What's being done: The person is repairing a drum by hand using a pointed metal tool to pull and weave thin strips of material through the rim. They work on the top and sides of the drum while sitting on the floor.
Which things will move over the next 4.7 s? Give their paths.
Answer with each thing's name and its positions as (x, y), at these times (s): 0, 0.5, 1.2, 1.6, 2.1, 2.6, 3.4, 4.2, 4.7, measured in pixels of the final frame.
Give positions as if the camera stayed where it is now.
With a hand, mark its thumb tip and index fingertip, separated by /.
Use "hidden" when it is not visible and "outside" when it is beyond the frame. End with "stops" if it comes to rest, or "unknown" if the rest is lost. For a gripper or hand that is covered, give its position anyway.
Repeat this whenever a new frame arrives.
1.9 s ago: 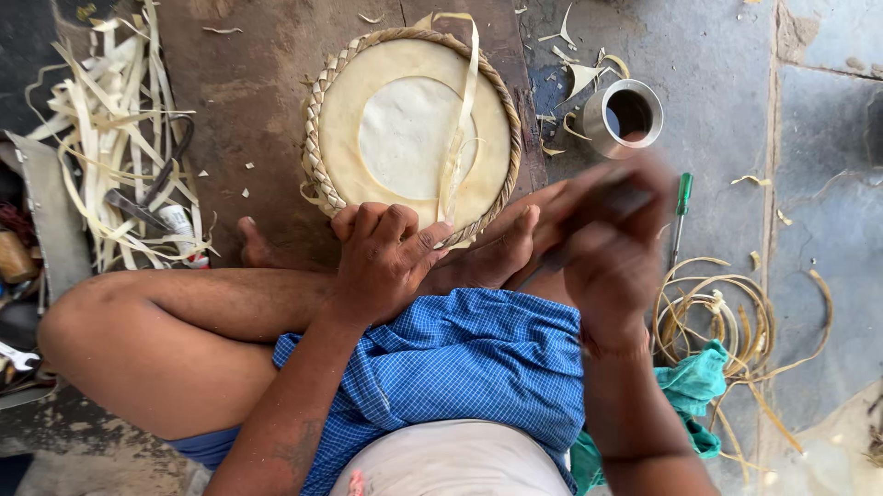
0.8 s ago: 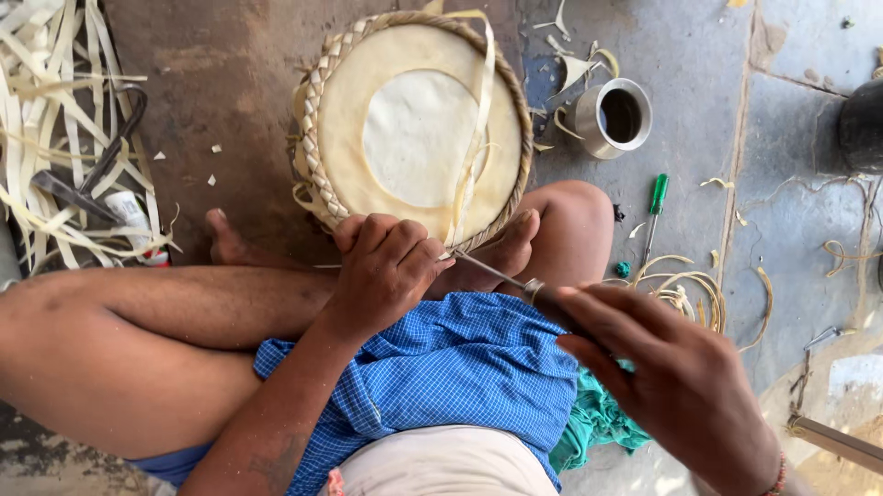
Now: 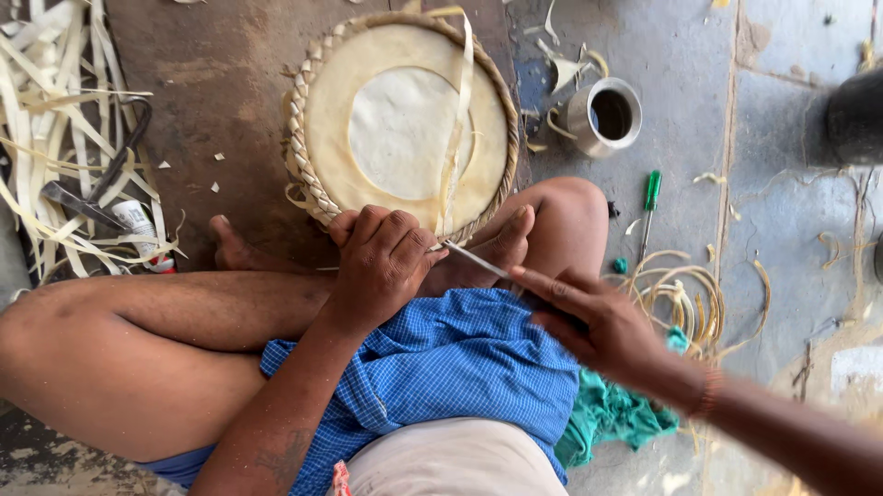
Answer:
metal drum with hide head and braided rim: (403, 131) (428, 135) (431, 144) (423, 122) (426, 131) (423, 136) (421, 131) (423, 128) (413, 136)
awl with dark wooden handle: (524, 289) (469, 303) (499, 327) (487, 290) (505, 283) (474, 290) (462, 286) (523, 300) (472, 326)
long pale rawhide strip: (462, 103) (462, 103) (496, 292) (503, 277) (477, 274) (460, 106) (462, 135) (459, 189) (447, 189)
left hand: (445, 253)/(434, 247) (439, 254)/(437, 245) (475, 261)/(482, 244) (419, 217)/(395, 202) (477, 308)/(463, 297) (429, 216)/(409, 218) (434, 213)/(419, 218) (449, 238)/(438, 222) (417, 239)/(411, 234)
right hand: (531, 322)/(510, 266) (483, 321)/(467, 278) (506, 271)/(475, 273) (499, 328)/(486, 319) (501, 323)/(500, 291) (452, 314)/(465, 259) (443, 307)/(437, 265) (524, 324)/(523, 307) (438, 279)/(426, 285)

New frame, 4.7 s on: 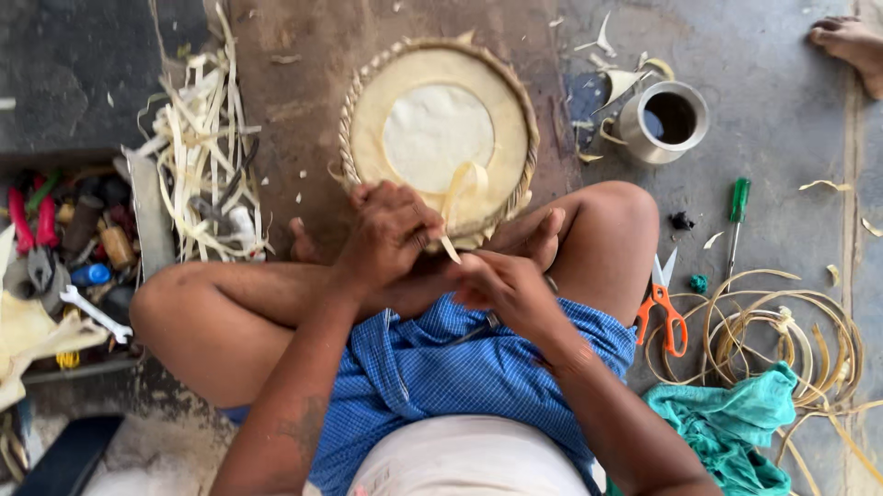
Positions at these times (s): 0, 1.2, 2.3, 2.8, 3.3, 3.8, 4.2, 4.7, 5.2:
metal drum with hide head and braided rim: (437, 141) (448, 138) (438, 143) (437, 142) (428, 137) (427, 138) (444, 133) stops
awl with dark wooden handle: (494, 320) (498, 324) (466, 173) (490, 234) (514, 241) (478, 289) (493, 293) stops
long pale rawhide strip: (466, 186) (508, 317) stops
short pale rawhide strip: hidden (458, 186) (458, 186) (458, 186) (458, 186) (458, 186) (513, 218) (479, 212) (460, 195)
left hand: (440, 229)/(435, 225) (440, 202)/(440, 192) (452, 241)/(448, 238) (453, 240)/(451, 233) (447, 241)/(447, 228) (450, 241)/(448, 226) (481, 209)/(479, 202) (491, 235)/(484, 234) (469, 208)/(457, 208)
right hand: (463, 271)/(455, 279) (533, 319)/(514, 290) (543, 188)/(559, 164) (522, 293)/(518, 241) (550, 288)/(522, 242) (505, 310)/(491, 282) (554, 251)/(522, 252) (511, 248)/(491, 253) (504, 243)/(507, 254)

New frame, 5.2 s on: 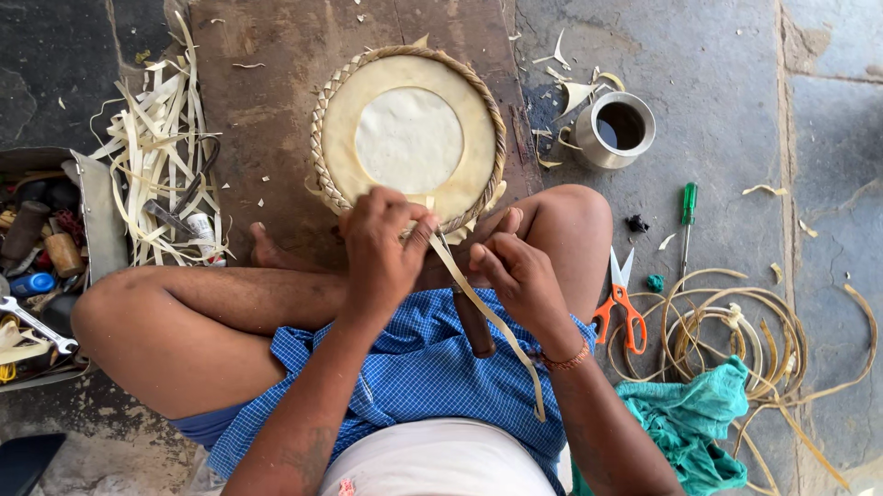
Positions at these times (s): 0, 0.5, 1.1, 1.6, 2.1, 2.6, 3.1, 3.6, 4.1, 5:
metal drum with hide head and braided rim: (408, 142) (409, 139) (410, 142) (411, 141) (413, 132) (420, 143) (391, 125) (420, 170) (396, 172) (390, 165)
awl with dark wooden handle: (466, 306) (462, 298) (463, 301) (464, 305) (468, 301) (473, 298) (477, 295) (508, 264) (474, 197) (447, 179)
long pale rawhide strip: (497, 322) (497, 322) (497, 322) (497, 322) (497, 322) (497, 322) (497, 322) outside stops
short pale rawhide strip: (429, 209) (425, 203) (425, 201) (443, 208) (431, 213) (444, 244) (402, 34) stops
left hand: (439, 223)/(427, 223) (425, 218)/(412, 223) (425, 214)/(414, 219) (449, 230)/(436, 234) (408, 247)/(420, 231) (417, 245)/(416, 224) (390, 223)/(396, 213) (389, 77)/(369, 103) (406, 99)/(386, 114) (434, 129)/(387, 116)
right hand: (475, 256)/(479, 267) (479, 283)/(441, 302) (485, 278)/(442, 306) (470, 286)/(443, 294) (466, 298)/(465, 278) (469, 266)/(463, 277) (499, 306)/(497, 277) (513, 294)/(520, 251) (482, 238)/(485, 187) (457, 218)/(465, 175)

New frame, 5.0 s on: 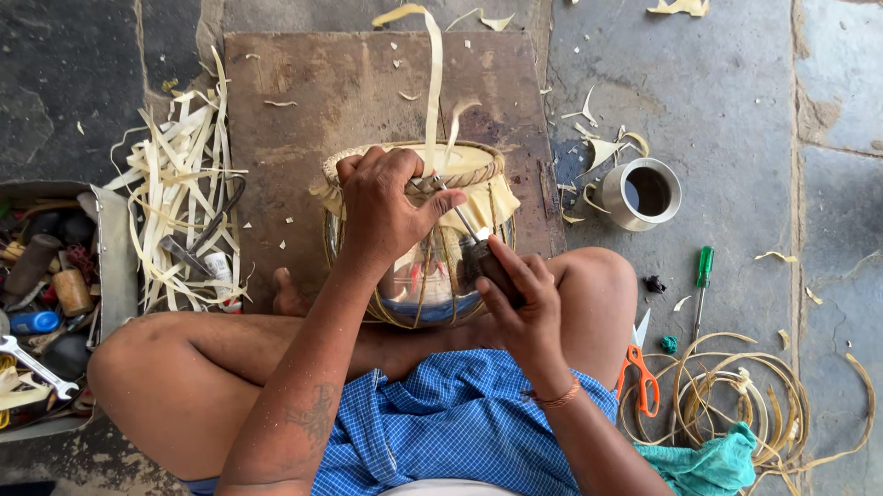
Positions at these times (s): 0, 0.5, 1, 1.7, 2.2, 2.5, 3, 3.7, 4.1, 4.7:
metal drum with hide head and braided rim: (421, 231) (422, 225) (434, 207) (432, 220) (444, 220) (437, 216) (436, 214) (434, 207) (436, 199) (448, 207)
awl with dark wooden handle: (479, 251) (458, 264) (475, 319) (475, 319) (475, 319) (475, 319) (475, 319) (475, 319) (471, 295) (491, 384)
long pale rawhide strip: (435, 69) (435, 69) (525, 293) (667, 356) (487, 137) (522, 118) (474, 107) (437, 123) (463, 120) (479, 173)
left hand: (467, 200)/(421, 184) (452, 198)/(428, 192) (467, 244)/(463, 240) (453, 202)/(442, 203) (488, 233)/(473, 214) (470, 223)/(461, 219) (463, 223)/(452, 218) (476, 226)/(462, 220) (476, 228)/(467, 218) (469, 209)/(471, 194)
right hand: (483, 284)/(492, 242) (458, 302)/(463, 253) (507, 250)/(477, 259) (676, 353)/(661, 365) (490, 231)/(475, 193) (497, 213)/(504, 170) (505, 215)/(497, 204) (491, 219)/(501, 221) (463, 302)/(480, 273) (501, 367)/(493, 342)

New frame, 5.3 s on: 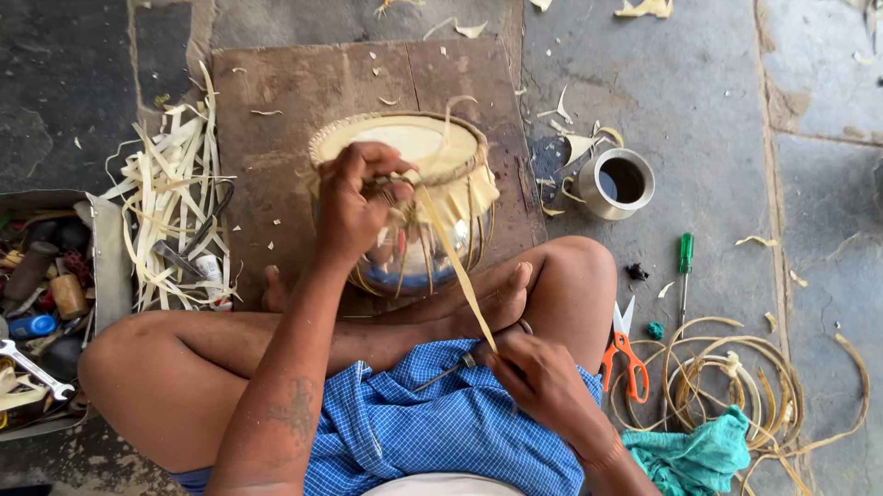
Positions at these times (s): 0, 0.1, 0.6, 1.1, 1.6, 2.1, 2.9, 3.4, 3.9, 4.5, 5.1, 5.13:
awl with dark wooden handle: (477, 357) (477, 357) (483, 353) (496, 297) (470, 256) (457, 256) (437, 257) (432, 300) stops
long pale rawhide strip: (459, 269) (466, 266) (493, 305) stops
short pale rawhide strip: (448, 121) (448, 121) (448, 121) (448, 121) (448, 121) (448, 121) (465, 214) (473, 259) (441, 233) (417, 208) (401, 205) (401, 205)
left hand: (411, 183)/(393, 161) (406, 175)/(388, 149) (418, 186)/(401, 162) (425, 185)/(405, 157) (440, 197)/(408, 165) (440, 194)/(405, 175) (426, 196)/(414, 188) (446, 233)/(447, 232) (432, 213)/(426, 209) (439, 225)/(424, 210) (425, 216)/(414, 219) (424, 216)/(413, 219)
right hand: (493, 362)/(514, 368) (502, 376)/(526, 381) (491, 377)/(479, 353) (509, 342)/(502, 296) (473, 280)/(478, 232) (456, 273)/(457, 242) (434, 289)/(449, 250) (508, 251)/(491, 248) (462, 253)/(450, 240) (451, 225)/(428, 199) (454, 215)/(446, 190) (454, 215)/(447, 191)

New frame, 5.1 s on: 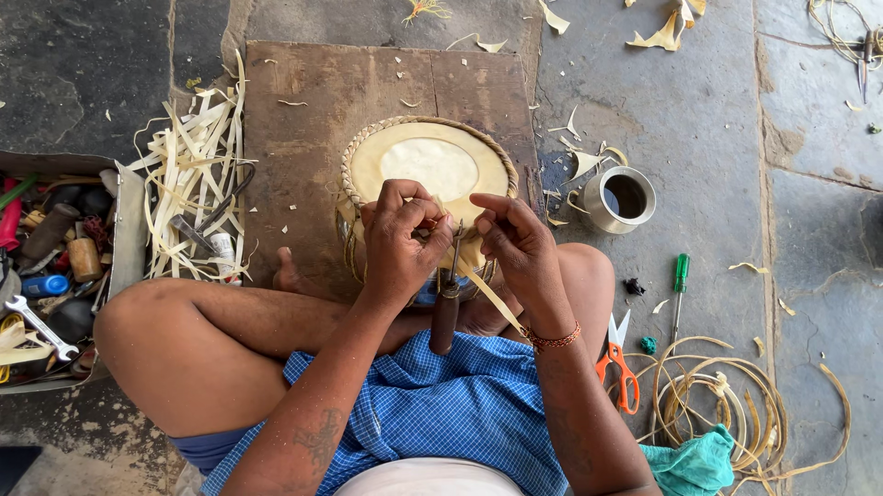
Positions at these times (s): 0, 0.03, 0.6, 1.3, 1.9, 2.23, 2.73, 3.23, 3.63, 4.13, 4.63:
metal drum with hide head and braided rim: (428, 197) (427, 197) (425, 197) (426, 188) (437, 199) (439, 200) (433, 205) (425, 226) (470, 266) (419, 219) (397, 224)
awl with dark wooden handle: (446, 303) (446, 303) (446, 303) (475, 309) (496, 247) (498, 258) (496, 291) (594, 299) (705, 379) (644, 233) (646, 226)
short pale rawhide strip: (441, 209) (441, 210) (450, 214) hidden hidden hidden hidden hidden hidden (429, 329) (429, 329)
left hand: (453, 223)/(442, 225) (452, 222)/(441, 224) (463, 229)/(452, 224) (454, 195)/(449, 183) (467, 240)/(462, 221) (467, 246)/(464, 223) (465, 257)/(467, 250) (435, 197)/(421, 187) (458, 352)/(455, 342) (415, 302)/(413, 299) (406, 293)/(406, 275)
right hand: (480, 224)/(475, 200) (480, 224)/(475, 201) (471, 228)/(474, 197) (467, 357)/(474, 310) (471, 248)/(483, 248) (473, 259)/(494, 261) (489, 291)/(508, 295) (583, 290)/(595, 281) (686, 371)/(704, 351) (641, 238)/(660, 223) (617, 193)/(643, 181)

